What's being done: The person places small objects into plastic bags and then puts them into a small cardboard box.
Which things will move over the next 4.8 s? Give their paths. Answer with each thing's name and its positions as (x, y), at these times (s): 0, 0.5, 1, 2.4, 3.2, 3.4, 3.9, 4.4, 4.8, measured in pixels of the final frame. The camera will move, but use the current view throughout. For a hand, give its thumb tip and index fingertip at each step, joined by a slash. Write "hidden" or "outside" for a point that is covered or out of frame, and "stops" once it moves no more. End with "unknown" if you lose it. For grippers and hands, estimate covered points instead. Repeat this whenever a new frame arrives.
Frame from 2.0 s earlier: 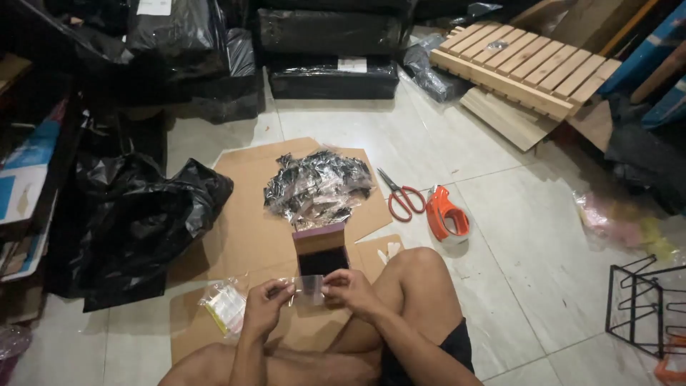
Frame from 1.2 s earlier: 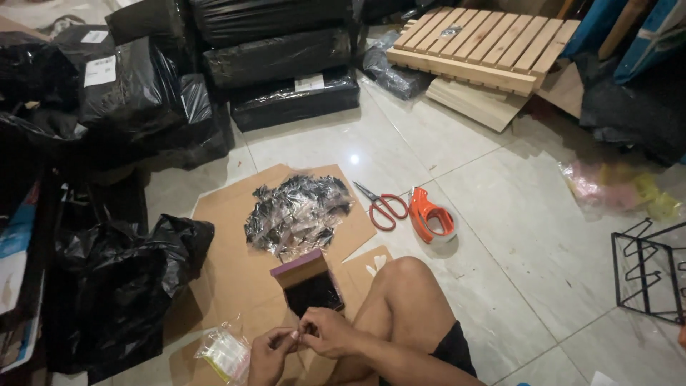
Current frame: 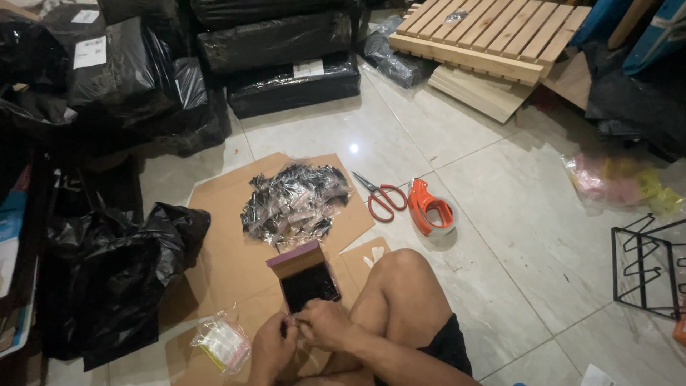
small clear zip bag: (292, 321) (298, 320) (302, 317) (267, 320) (270, 324) (276, 322) (273, 320) (270, 325) (253, 327)
small black screw: hidden hidden hidden (309, 302) (216, 364) outside (202, 379) outside outside
left hand: (293, 324)/(291, 327) (303, 334)/(301, 320) (306, 325)/(296, 314) (276, 313)/(265, 313) (280, 318)/(268, 318) (281, 315)/(271, 314) (271, 322)/(267, 314) (271, 320)/(268, 314) (266, 315)/(253, 322)
right hand: (300, 325)/(295, 321) (301, 326)/(303, 326) (311, 294)/(310, 287) (337, 275)/(335, 271) (297, 304)/(299, 291) (285, 319)/(285, 306) (287, 316)/(287, 305) (268, 327)/(265, 310) (330, 327)/(337, 319)

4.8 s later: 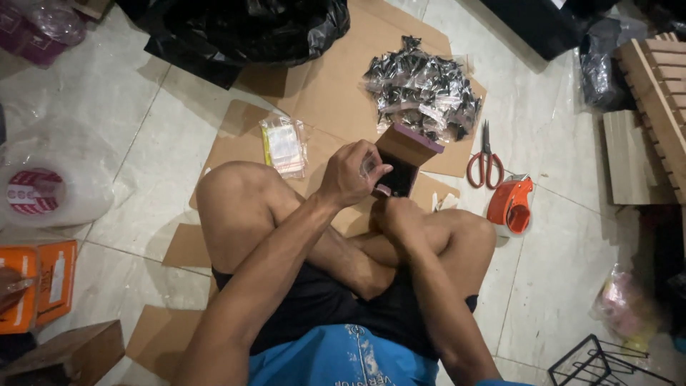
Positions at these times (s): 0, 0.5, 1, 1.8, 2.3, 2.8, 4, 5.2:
small clear zip bag: (370, 166) (333, 148) (322, 155) (352, 181) outside outside (392, 159) (357, 136)
small black screw: (387, 244) (387, 244) (387, 244) (387, 244) (387, 244) hidden (488, 185) hidden
left hand: (388, 168)/(376, 163) (356, 133)/(347, 134) (304, 122)/(322, 125) (341, 186)/(353, 161) outside outside (377, 118)/(407, 137) (384, 127)/(367, 133)
right hand: (380, 217)/(387, 217) (360, 219)/(370, 206) (314, 214)/(315, 211) (286, 173)/(280, 172) (298, 221)/(294, 228) (300, 238)/(301, 237) (455, 199)/(448, 190) (383, 179)/(390, 170)

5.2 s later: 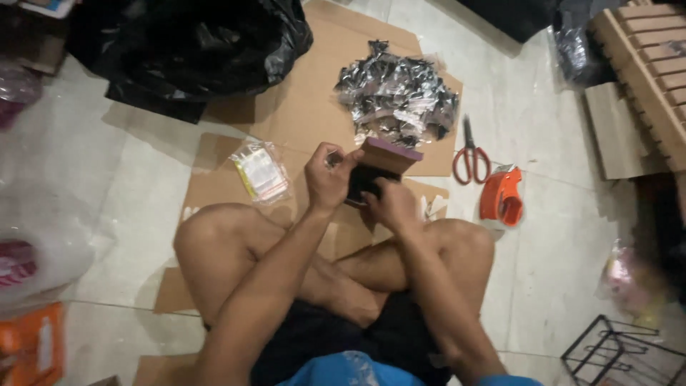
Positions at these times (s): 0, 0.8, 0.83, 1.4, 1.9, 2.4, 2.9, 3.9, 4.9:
small clear zip bag: (333, 161) (330, 172) (331, 172) (327, 174) (342, 175) (364, 187) (370, 186) (343, 162) (328, 171)
left hand: (360, 149)/(343, 157) (353, 166)/(342, 172) (354, 166)/(343, 173) (351, 168)/(339, 176) (368, 170)/(360, 179) (382, 179)/(370, 180) (386, 187)/(374, 180) (365, 153)/(353, 156) (316, 134)/(336, 147)
right hand: (369, 196)/(375, 186) (362, 195)/(360, 191) (362, 194)/(360, 190) (363, 203)/(376, 193) (449, 232)/(460, 191) (387, 190)/(385, 184) (382, 191)/(376, 184) (361, 190)/(363, 187) (372, 185)/(376, 182)

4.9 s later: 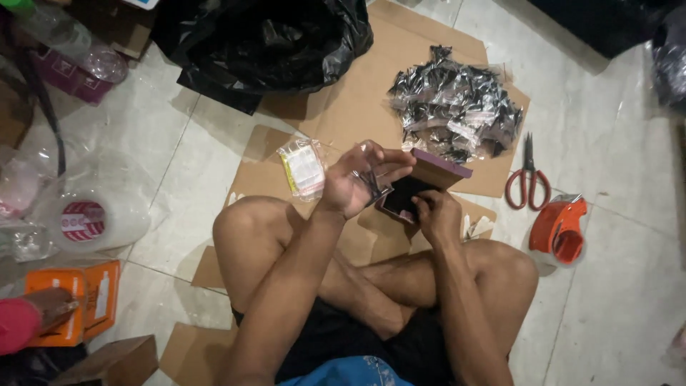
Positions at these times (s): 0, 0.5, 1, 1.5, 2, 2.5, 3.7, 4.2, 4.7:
small clear zip bag: (370, 182) (405, 197) (404, 196) (400, 185) (382, 167) (386, 171) (408, 191) (411, 195) (389, 174)
left hand: (362, 144)/(381, 159) (428, 197)/(413, 191) (425, 199)/(411, 193) (420, 187)/(413, 180) (411, 160)/(397, 161) (413, 166)/(400, 167) (427, 189)/(420, 186) (421, 199)/(418, 189) (418, 167)/(405, 168)
right hand: (415, 197)/(419, 195) (441, 211)/(448, 199) (432, 197)/(437, 189) (426, 193)/(425, 179) (410, 211)/(414, 201) (414, 210)/(414, 202) (434, 188)/(442, 178) (412, 194)/(414, 187) (420, 202)/(423, 195)

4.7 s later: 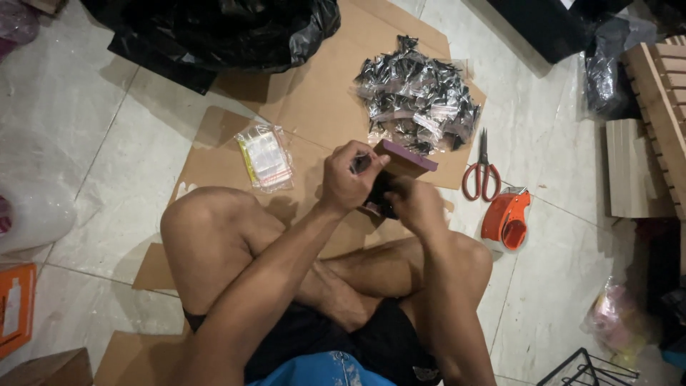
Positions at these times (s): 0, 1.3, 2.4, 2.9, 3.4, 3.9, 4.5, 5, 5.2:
small clear zip bag: (360, 164) (371, 170) (378, 180) (382, 184) (385, 192) (382, 187) (380, 183) (382, 181) (387, 183)
left hand: (389, 158)/(376, 158) (394, 167)/(380, 166) (399, 179)/(385, 177) (399, 182)/(388, 176) (390, 191)/(388, 182) (390, 188)/(387, 177) (386, 196)/(386, 178) (397, 185)/(389, 178) (405, 191)/(398, 180)
right hand: (387, 192)/(389, 185) (387, 184)/(388, 178) (404, 184)/(411, 178) (391, 184)/(401, 178) (395, 194)/(392, 183) (395, 192)/(395, 179) (377, 197)/(379, 189) (394, 181)/(396, 171) (404, 183)/(404, 171)

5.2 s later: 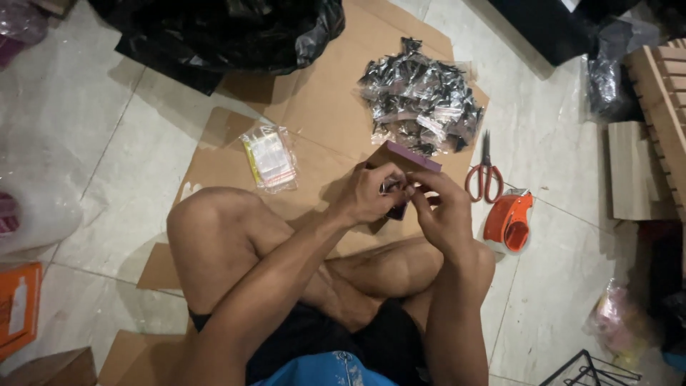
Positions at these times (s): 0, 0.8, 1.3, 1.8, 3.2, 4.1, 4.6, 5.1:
small clear zip bag: (392, 187) (395, 211) (432, 210) (428, 209) (395, 211) stops
left hand: (410, 195)/(403, 184) (409, 232)/(419, 179) (408, 217)/(400, 157) (408, 215)/(408, 167) (401, 195)/(403, 191) (403, 201)/(405, 193) (400, 198)/(401, 194) (398, 196)/(399, 192)
right hand: (409, 187)/(410, 175) (406, 212)/(405, 207) (468, 206)/(462, 207) (460, 211)/(457, 211) (419, 206)/(416, 212) (412, 208)/(413, 212) stops

